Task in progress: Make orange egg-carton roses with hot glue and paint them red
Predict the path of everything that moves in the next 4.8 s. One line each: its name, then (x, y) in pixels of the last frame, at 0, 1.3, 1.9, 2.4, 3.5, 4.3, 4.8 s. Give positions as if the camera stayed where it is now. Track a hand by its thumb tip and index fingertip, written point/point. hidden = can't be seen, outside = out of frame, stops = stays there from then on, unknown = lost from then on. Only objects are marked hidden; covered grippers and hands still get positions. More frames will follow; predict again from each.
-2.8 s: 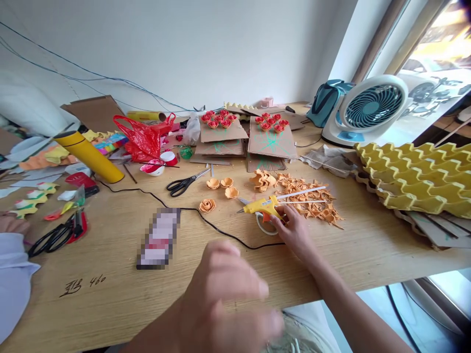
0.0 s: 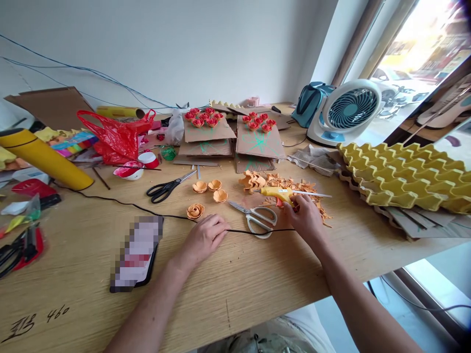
yellow hot glue gun: (280, 193) (273, 194) (277, 192) (266, 197) (280, 190) (243, 202) (242, 203)
white-handled scissors: (252, 215) (254, 207) (241, 193) (238, 191) stops
thin wooden stick: hidden hidden hidden hidden (275, 205) (229, 239) (245, 217)
left hand: (224, 230)/(229, 232) (249, 214)/(244, 214) (243, 206)/(239, 200) (229, 214)/(234, 213) (265, 204)/(265, 208) (191, 241)/(193, 246) (209, 228)/(212, 234)
right hand: (283, 201)/(286, 203) (280, 202)/(281, 205) (284, 203)/(283, 205) (272, 204)/(274, 205) (286, 200)/(286, 202) (253, 209)/(254, 207) (257, 219)/(248, 206)

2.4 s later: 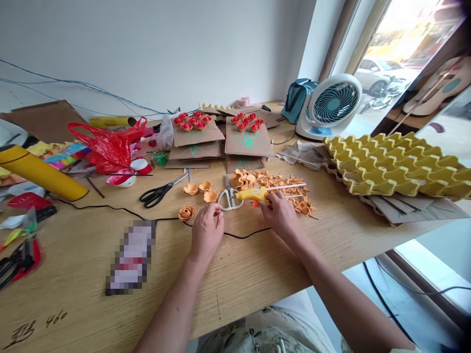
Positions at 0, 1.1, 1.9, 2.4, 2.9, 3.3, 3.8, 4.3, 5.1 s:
yellow hot glue gun: (255, 195) (267, 188) (234, 202) stops
thin wooden stick: hidden (264, 202) (218, 237) (231, 215) (278, 206) (262, 214) (261, 199) (256, 197) (255, 197)
left hand: (219, 214)/(223, 212) (254, 202)/(255, 206) (182, 242)/(184, 247) (197, 228)/(200, 233) (182, 191)/(189, 195) (197, 187)/(200, 186) (207, 194)/(203, 197) (203, 190)/(203, 195) (203, 191)/(202, 195)
right hand: (261, 202)/(264, 202) (273, 197)/(275, 199) (242, 207)/(245, 206) (242, 217)/(234, 204) (262, 205)/(254, 202) (259, 208)/(249, 205) (258, 198)/(258, 196) (257, 200)/(254, 200) (257, 200)/(254, 201)

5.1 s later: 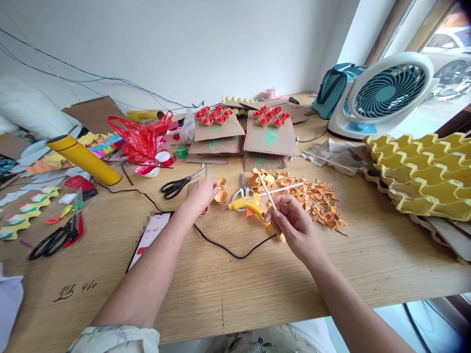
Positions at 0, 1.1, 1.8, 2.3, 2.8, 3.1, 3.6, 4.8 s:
thin wooden stick: (272, 203) (270, 206) (280, 208) (268, 217) (260, 203) (270, 210) (277, 221) (281, 216)
orange egg-carton petal cup: (222, 196) (221, 196) (228, 191) (251, 222) (236, 217) (230, 214) (234, 220) hidden
left hand: (218, 188)/(217, 191) (216, 199)/(218, 202) (219, 201)/(225, 200) (249, 230)/(249, 204) (240, 226)/(243, 205) (236, 223)/(239, 205) (244, 225)/(246, 211) unknown
right hand: (273, 208)/(270, 207) (270, 209)/(267, 210) (271, 207)/(263, 208) (255, 216)/(256, 221) (258, 205)/(246, 204) (260, 209)/(244, 206) (255, 220)/(249, 223) (260, 212)/(256, 216)

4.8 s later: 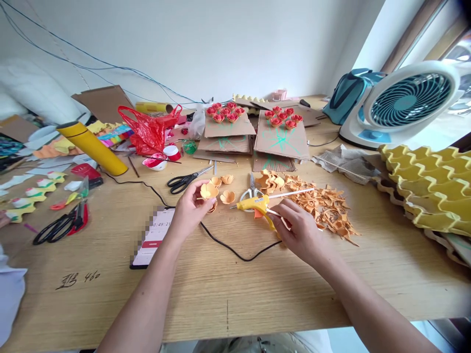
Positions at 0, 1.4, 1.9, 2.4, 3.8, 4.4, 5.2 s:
orange egg-carton petal cup: hidden (226, 197) (228, 191) (229, 189) (213, 183) stops

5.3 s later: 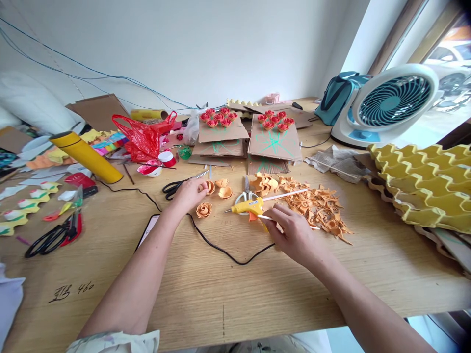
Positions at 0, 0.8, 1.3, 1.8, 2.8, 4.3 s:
thin wooden stick: (288, 223) (289, 222) (284, 230) (288, 229) (286, 229) (284, 234)
orange egg-carton petal cup: (209, 187) (246, 212) (247, 225) (246, 227) (242, 232) (241, 234)
left hand: (206, 190)/(207, 190) (240, 220)/(243, 225) (248, 232)/(252, 212) (247, 229)/(252, 219) (246, 230)/(249, 230) (250, 231)/(249, 228)
right hand: (268, 219)/(264, 226) (268, 215)/(260, 220) (259, 224)/(253, 225) (257, 225)/(252, 224) (253, 229)/(249, 231) (256, 230)/(249, 231)

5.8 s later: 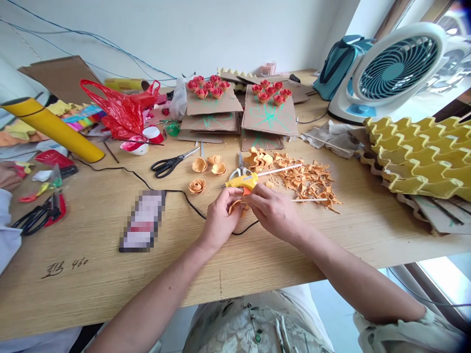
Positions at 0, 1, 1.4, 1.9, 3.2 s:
left hand: (243, 203)/(243, 193) (242, 202)/(244, 201) (243, 202)/(244, 202) (243, 202)/(244, 201) (240, 205)/(241, 203)

